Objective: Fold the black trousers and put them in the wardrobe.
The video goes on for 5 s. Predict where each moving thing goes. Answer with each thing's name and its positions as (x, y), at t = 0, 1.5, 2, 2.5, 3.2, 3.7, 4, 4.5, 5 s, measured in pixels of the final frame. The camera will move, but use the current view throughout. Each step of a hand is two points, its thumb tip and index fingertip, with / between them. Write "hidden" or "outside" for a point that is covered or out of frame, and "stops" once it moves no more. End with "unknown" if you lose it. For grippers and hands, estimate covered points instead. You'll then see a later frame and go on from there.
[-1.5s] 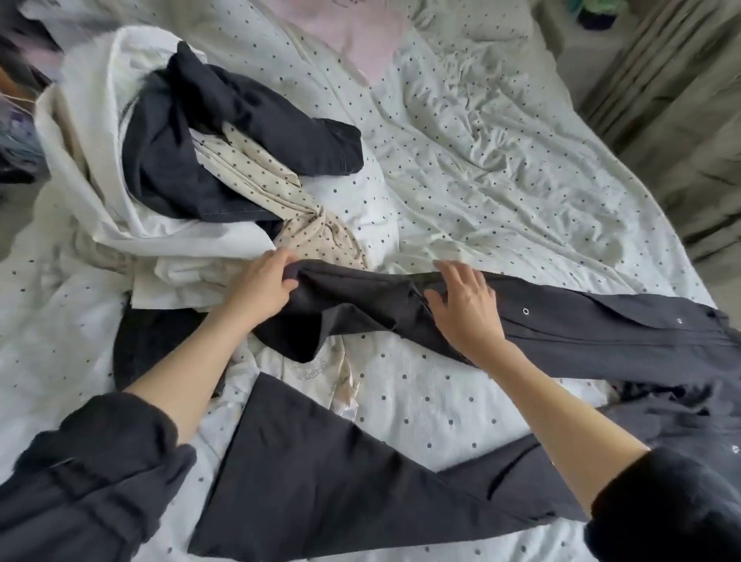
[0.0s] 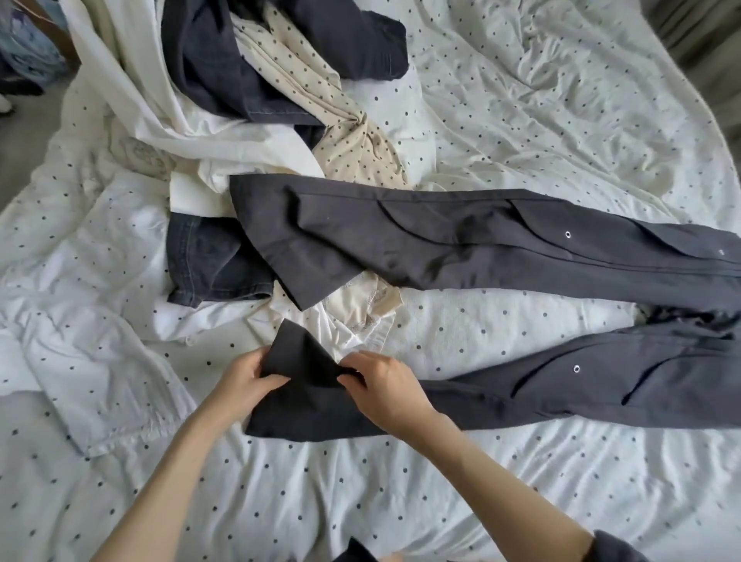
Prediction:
black trousers: (521, 377) (534, 345) (533, 355) (536, 334) (501, 312) (496, 303) (501, 303) (498, 313) (558, 313)
left hand: (287, 379)/(296, 360) (267, 375)/(277, 364) (267, 354)/(257, 324) (192, 298)/(195, 295) (287, 247)/(269, 276) (230, 202)/(215, 194) (228, 266)/(215, 239) (480, 414)/(509, 388) (582, 400)/(625, 357)
right hand: (342, 369)/(341, 367) (427, 362)/(414, 354) (431, 331)/(434, 312) (460, 308)/(462, 304) (367, 333)/(366, 302) (372, 349)/(369, 318) (397, 351)/(394, 320) (564, 426)/(563, 381) outside

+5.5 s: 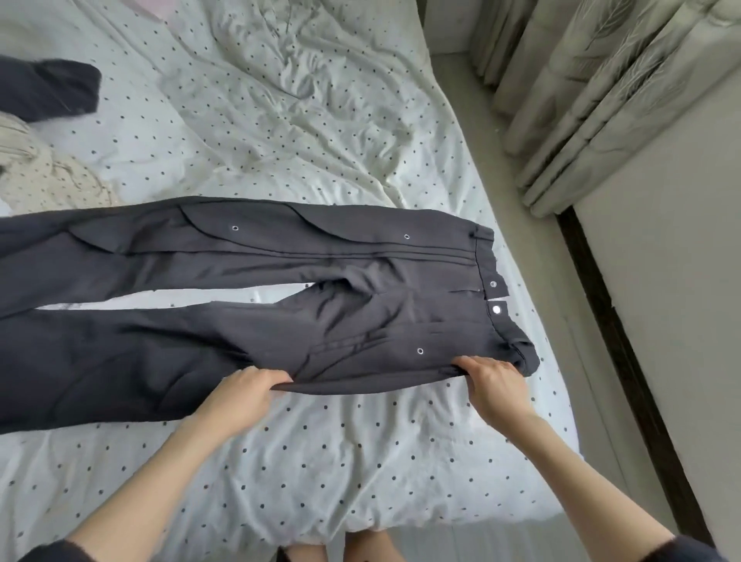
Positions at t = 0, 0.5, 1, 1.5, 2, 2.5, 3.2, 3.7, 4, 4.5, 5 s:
black trousers: (220, 330) (290, 252) (278, 253) (251, 262) (196, 257) (169, 252) (140, 256) (111, 245) (122, 249) (101, 250) (89, 239)
left hand: (269, 383)/(294, 375) (267, 196)/(271, 199) (275, 208)/(269, 203) (130, 295)/(126, 273) (1, 283)/(13, 277) (27, 233)/(29, 227) outside outside outside outside outside
right hand: (471, 366)/(451, 351) (451, 202)/(444, 203) (368, 210)/(375, 191) (297, 262)/(304, 235) (147, 275)/(144, 237) (92, 249)/(88, 215) (70, 252)/(81, 220) (53, 200)/(62, 197) outside outside (23, 209)/(38, 206)

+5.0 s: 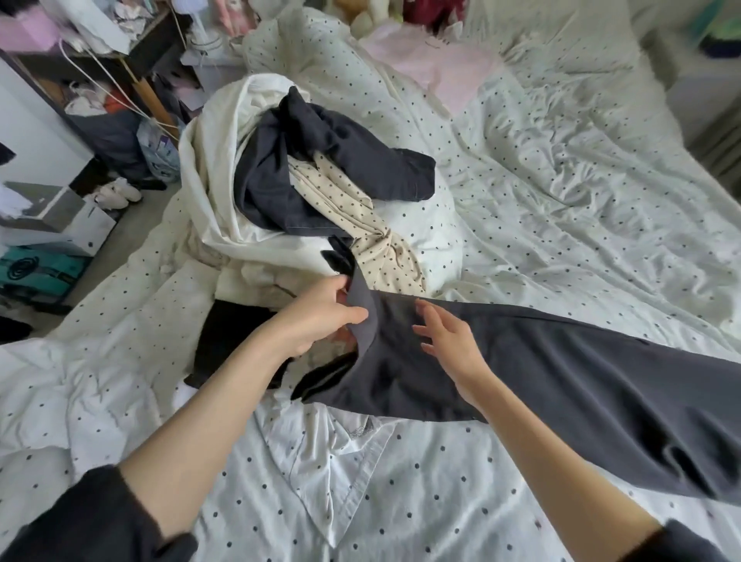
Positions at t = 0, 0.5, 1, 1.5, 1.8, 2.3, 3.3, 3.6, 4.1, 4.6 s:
black trousers: (533, 377) (595, 389) (580, 384) outside outside (721, 433) (740, 456) outside outside outside
left hand: (365, 312)/(369, 295) (403, 343)/(402, 320) (389, 358)/(397, 343) (657, 363)/(651, 331) (568, 365)/(553, 338) (530, 400)/(505, 375) outside/(740, 464) (640, 463)/(617, 432) (650, 472)/(631, 453) outside
right hand: (423, 308)/(415, 300) (486, 359)/(481, 336) (472, 391)/(458, 362) (679, 360)/(635, 358) (677, 400)/(656, 380) (596, 431)/(598, 392) outside outside/(736, 472) (708, 506)/(687, 456) outside

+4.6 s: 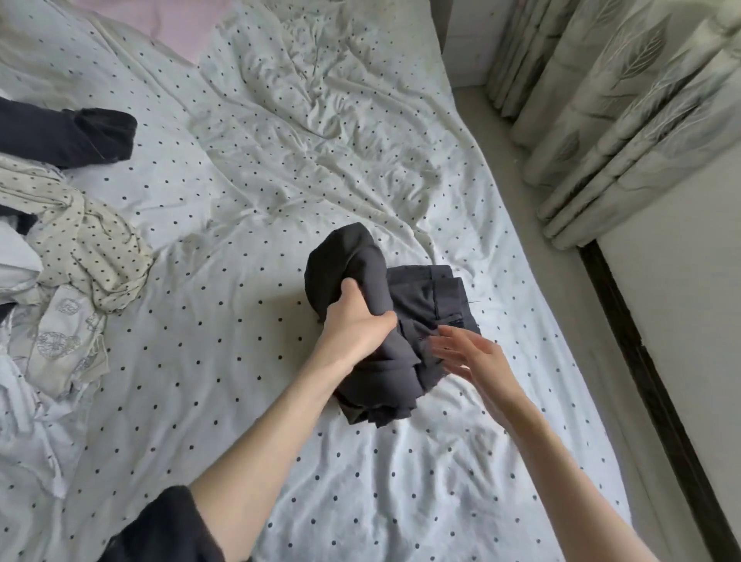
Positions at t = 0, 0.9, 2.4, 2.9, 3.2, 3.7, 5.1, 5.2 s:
black trousers: (388, 330) (411, 331) (395, 354) (374, 365) (381, 368) (543, 539) hidden hidden
left hand: (388, 307)/(364, 297) (395, 293)/(395, 274) (344, 336)/(344, 335) (327, 341)/(327, 339) (326, 343)/(328, 338) (477, 424)/(483, 404) unknown
right hand: (444, 328)/(431, 332) (419, 333)/(429, 309) (449, 339)/(447, 351) (425, 349)/(439, 354) (439, 352)/(459, 360) outside unknown

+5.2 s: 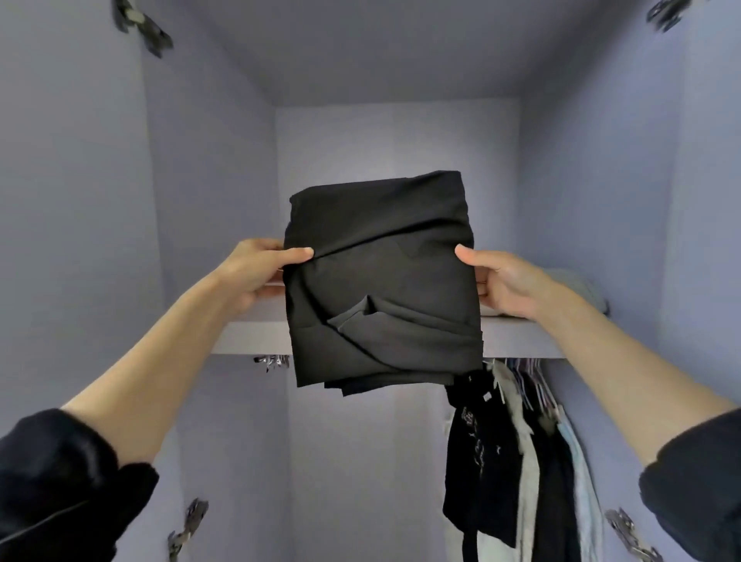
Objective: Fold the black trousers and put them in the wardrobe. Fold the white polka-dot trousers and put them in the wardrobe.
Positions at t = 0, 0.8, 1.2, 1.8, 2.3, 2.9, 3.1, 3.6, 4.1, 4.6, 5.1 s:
black trousers: (382, 282) (380, 287) (406, 283) (390, 276) (390, 276) hidden hidden hidden hidden hidden hidden
left hand: (313, 250)/(311, 253) (376, 264)/(380, 264) (408, 296)/(405, 282) (422, 286)/(431, 274) outside unknown
right hand: (454, 253)/(442, 263) (437, 260)/(445, 272) (451, 272)/(454, 281) (492, 294)/(492, 282) outside unknown

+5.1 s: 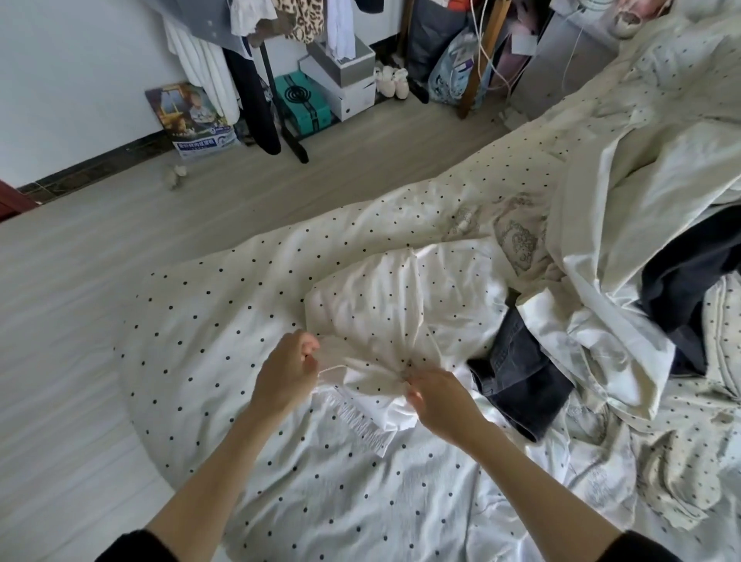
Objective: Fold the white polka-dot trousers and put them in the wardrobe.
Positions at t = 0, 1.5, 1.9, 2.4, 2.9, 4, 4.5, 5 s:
white polka-dot trousers: (394, 324) outside outside outside outside outside outside outside

